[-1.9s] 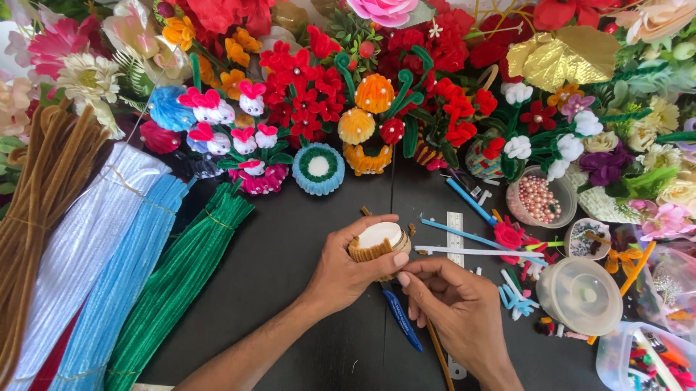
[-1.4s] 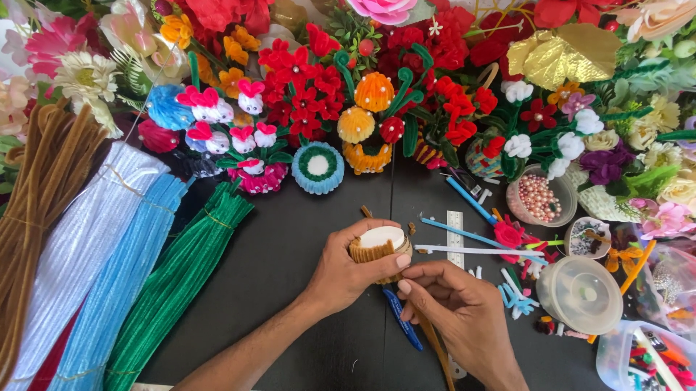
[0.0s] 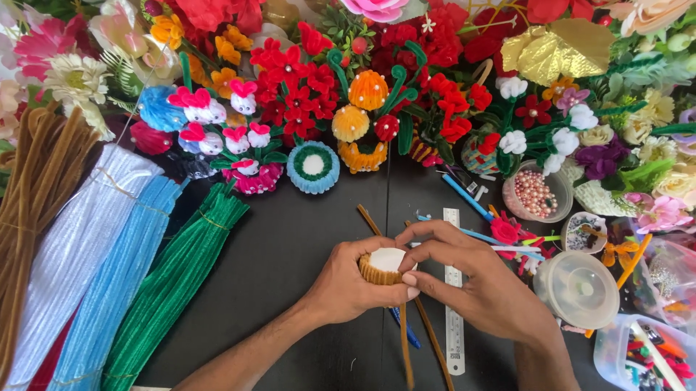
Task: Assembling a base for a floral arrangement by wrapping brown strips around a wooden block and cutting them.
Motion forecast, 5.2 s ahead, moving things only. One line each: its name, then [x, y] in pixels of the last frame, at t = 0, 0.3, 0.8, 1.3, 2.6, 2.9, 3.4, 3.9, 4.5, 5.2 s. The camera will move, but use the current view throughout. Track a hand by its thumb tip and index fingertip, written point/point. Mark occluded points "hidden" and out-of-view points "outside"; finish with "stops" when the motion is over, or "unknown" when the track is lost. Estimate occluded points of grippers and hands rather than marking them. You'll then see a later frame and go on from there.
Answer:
white round base wrapped in brown strips: [386, 266] [386, 264] [366, 242] [374, 239] [374, 239] [365, 229] [372, 235] [374, 237] [378, 241] [370, 232]
blue-handled wire cutters: [402, 324] [402, 324] [402, 324] [402, 324] [397, 295] [408, 284] [419, 277] [420, 277] [421, 281] [388, 297]
brown pipe cleaner: [406, 342] [412, 343] [379, 273] hidden [441, 229] [425, 210] [437, 219] [442, 222] [449, 236] [424, 247]
left hand: [413, 288]/[408, 268] [415, 287]/[410, 258] [382, 235]/[381, 221] [374, 233]/[388, 220] [382, 244]/[380, 216] [372, 232]/[365, 205] [380, 242]/[372, 209] [384, 246]/[376, 212] [388, 249]/[382, 218] [379, 239]/[372, 205]
right hand: [408, 277]/[399, 279] [409, 270]/[402, 272] [390, 263]/[387, 273] [396, 256]/[386, 255] [396, 329]/[419, 277] [404, 313]/[424, 272] [427, 289]/[412, 271] [429, 289]/[414, 291] [428, 288]/[425, 314] [380, 317]/[398, 274]

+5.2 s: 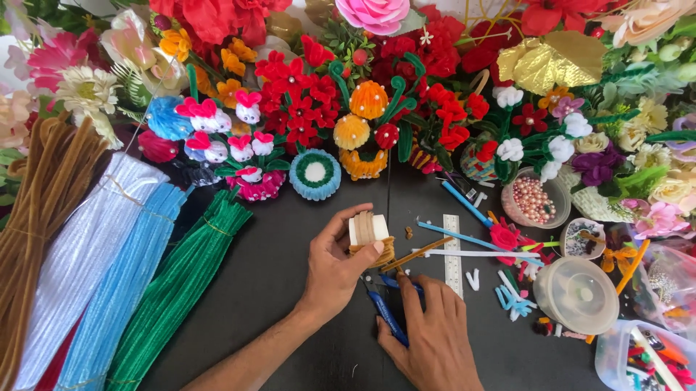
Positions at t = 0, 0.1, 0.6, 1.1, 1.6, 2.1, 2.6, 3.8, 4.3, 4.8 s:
white round base wrapped in brown strips: [371, 237] [370, 238] [374, 240] [380, 243] [381, 244] [373, 240] [370, 238] [373, 248] [378, 255] [379, 259]
brown pipe cleaner: [419, 252] [419, 252] [419, 252] [419, 252] [410, 254] [403, 255] [418, 226] [410, 317] [403, 308] [399, 315]
left hand: [380, 243]/[372, 210] [381, 244]/[372, 211] [388, 251]/[377, 216] [395, 258]/[383, 218] [394, 256]/[386, 211] [385, 242]/[385, 211] [387, 246]/[385, 206] [394, 256]/[397, 227] [400, 264]/[405, 237] [404, 269]/[409, 247]
right hand: [381, 321]/[398, 279] [375, 317]/[399, 276] [399, 264]/[403, 249] [404, 253]/[403, 253] [407, 253]/[399, 255] [412, 259]/[416, 252] [429, 253]/[428, 236] [395, 281]/[389, 279] [416, 272]/[413, 257] [401, 274]/[396, 253]

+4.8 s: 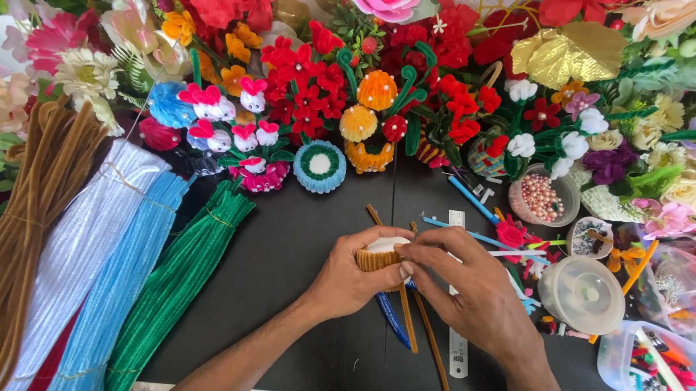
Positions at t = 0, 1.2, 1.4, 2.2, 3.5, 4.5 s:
white round base wrapped in brown strips: [384, 255] [386, 266] [389, 271] [372, 244] [362, 224] [370, 231]
blue-handled wire cutters: [391, 311] [391, 311] [391, 311] [391, 311] [391, 311] [424, 278]
brown pipe cleaner: [408, 315] [408, 327] [410, 332] [388, 271] [399, 220] [409, 223]
left hand: [409, 266]/[415, 243] [416, 283]/[416, 265] [419, 291]/[419, 273] [372, 226]/[390, 219] [367, 223]/[364, 196] [378, 234]/[371, 206]
right hand: [406, 270]/[402, 249] [408, 268]/[397, 267] [410, 270]/[400, 285] [397, 263]/[392, 275] [391, 338]/[407, 274] [428, 295]/[410, 266]

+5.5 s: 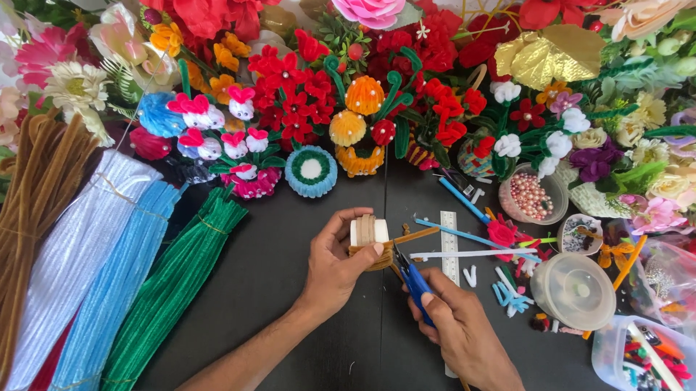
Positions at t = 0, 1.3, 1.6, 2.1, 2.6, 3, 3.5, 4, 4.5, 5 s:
white round base wrapped in brown strips: [371, 239] [372, 240] [370, 240] [376, 241] [384, 244] [372, 238] [355, 225] [370, 240] [368, 242] [365, 244]
blue-handled wire cutters: [415, 283] [370, 310] stops
brown pipe cleaner: [413, 236] hidden hidden hidden hidden hidden [406, 230] [391, 240] [381, 245] [378, 245]
left hand: [380, 246]/[372, 215] [385, 251]/[374, 218] [383, 251]/[372, 218] [392, 255]/[379, 217] [399, 262]/[390, 217] [385, 247]/[376, 213] [374, 235]/[367, 204] [387, 255]/[385, 219] [389, 252]/[386, 224] [385, 252]/[385, 228]
right hand: [422, 287]/[404, 294] [399, 265]/[405, 248] [396, 261]/[401, 250] [399, 252]/[396, 250] [407, 255]/[398, 259] [408, 255]/[400, 252] [398, 259]/[396, 251] [398, 260]/[397, 249] [389, 269]/[388, 263] [384, 274]/[384, 269]

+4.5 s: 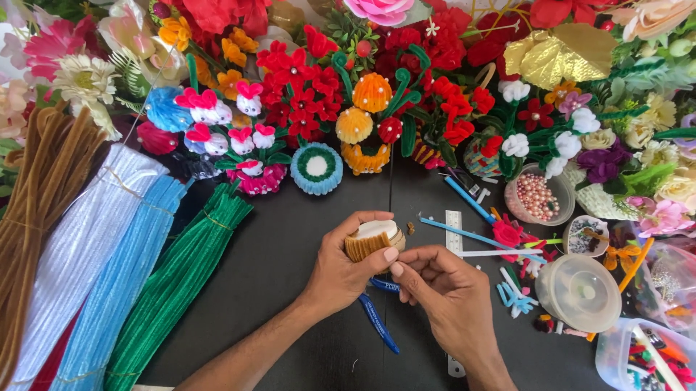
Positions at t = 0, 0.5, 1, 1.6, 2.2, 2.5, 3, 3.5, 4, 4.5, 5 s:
white round base wrapped in brown strips: [374, 240] [370, 242] [372, 252] [375, 255] [378, 266] [363, 240] [365, 244] [367, 243] [378, 256] [375, 242] [377, 244]
brown pipe cleaner: [387, 243] [384, 243] [392, 285] [394, 289] [397, 305] [383, 264] [379, 263] [380, 261] [389, 269] [391, 253] hidden
left hand: [395, 250]/[392, 222] [391, 251]/[390, 227] [399, 264]/[399, 243] [403, 265]/[404, 250] [405, 287]/[405, 259] [380, 239]/[382, 218] [378, 240]/[383, 222] [376, 240]/[386, 213] [388, 257]/[392, 234] [388, 252]/[377, 223] [395, 259]/[380, 226]
right hand: [395, 267]/[394, 262] [390, 272]/[390, 268] [400, 266]/[395, 251] [402, 266]/[396, 248] [403, 262]/[390, 274] [391, 275]/[391, 272] [387, 266]/[379, 273] [391, 262]/[378, 267] [402, 260]/[392, 268] [401, 265]/[401, 253] [404, 261]/[397, 257]

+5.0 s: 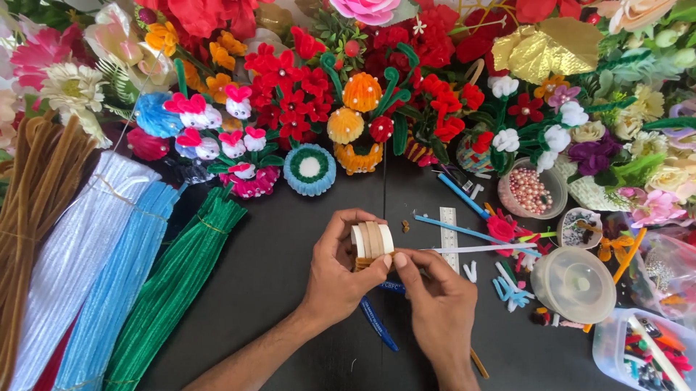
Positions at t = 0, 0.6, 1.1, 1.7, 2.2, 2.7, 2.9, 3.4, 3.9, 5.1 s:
white round base wrapped in brown strips: [372, 243] [374, 246] [376, 249] [352, 232] [344, 231] [365, 236] [365, 236] [365, 237] [367, 239] [372, 246]
brown pipe cleaner: [477, 363] hidden hidden [392, 253] [399, 236] [431, 221] [412, 265] [401, 281] [399, 290] [405, 314]
left hand: [390, 257]/[374, 226] [392, 262]/[380, 229] [395, 268]/[384, 228] [358, 229]/[360, 190] [328, 192]/[381, 221] [374, 226]/[387, 213] [387, 250]/[383, 215] [389, 250]/[385, 216] [390, 253]/[388, 219] [395, 262]/[392, 226]
right hand: [399, 259]/[392, 255] [401, 256]/[390, 261] [402, 260]/[388, 263] [397, 264]/[401, 245] [407, 257]/[407, 249] [454, 251]/[452, 245] [428, 292]/[427, 275] [410, 297]/[409, 285] [403, 304]/[401, 292] [465, 241]/[460, 237]

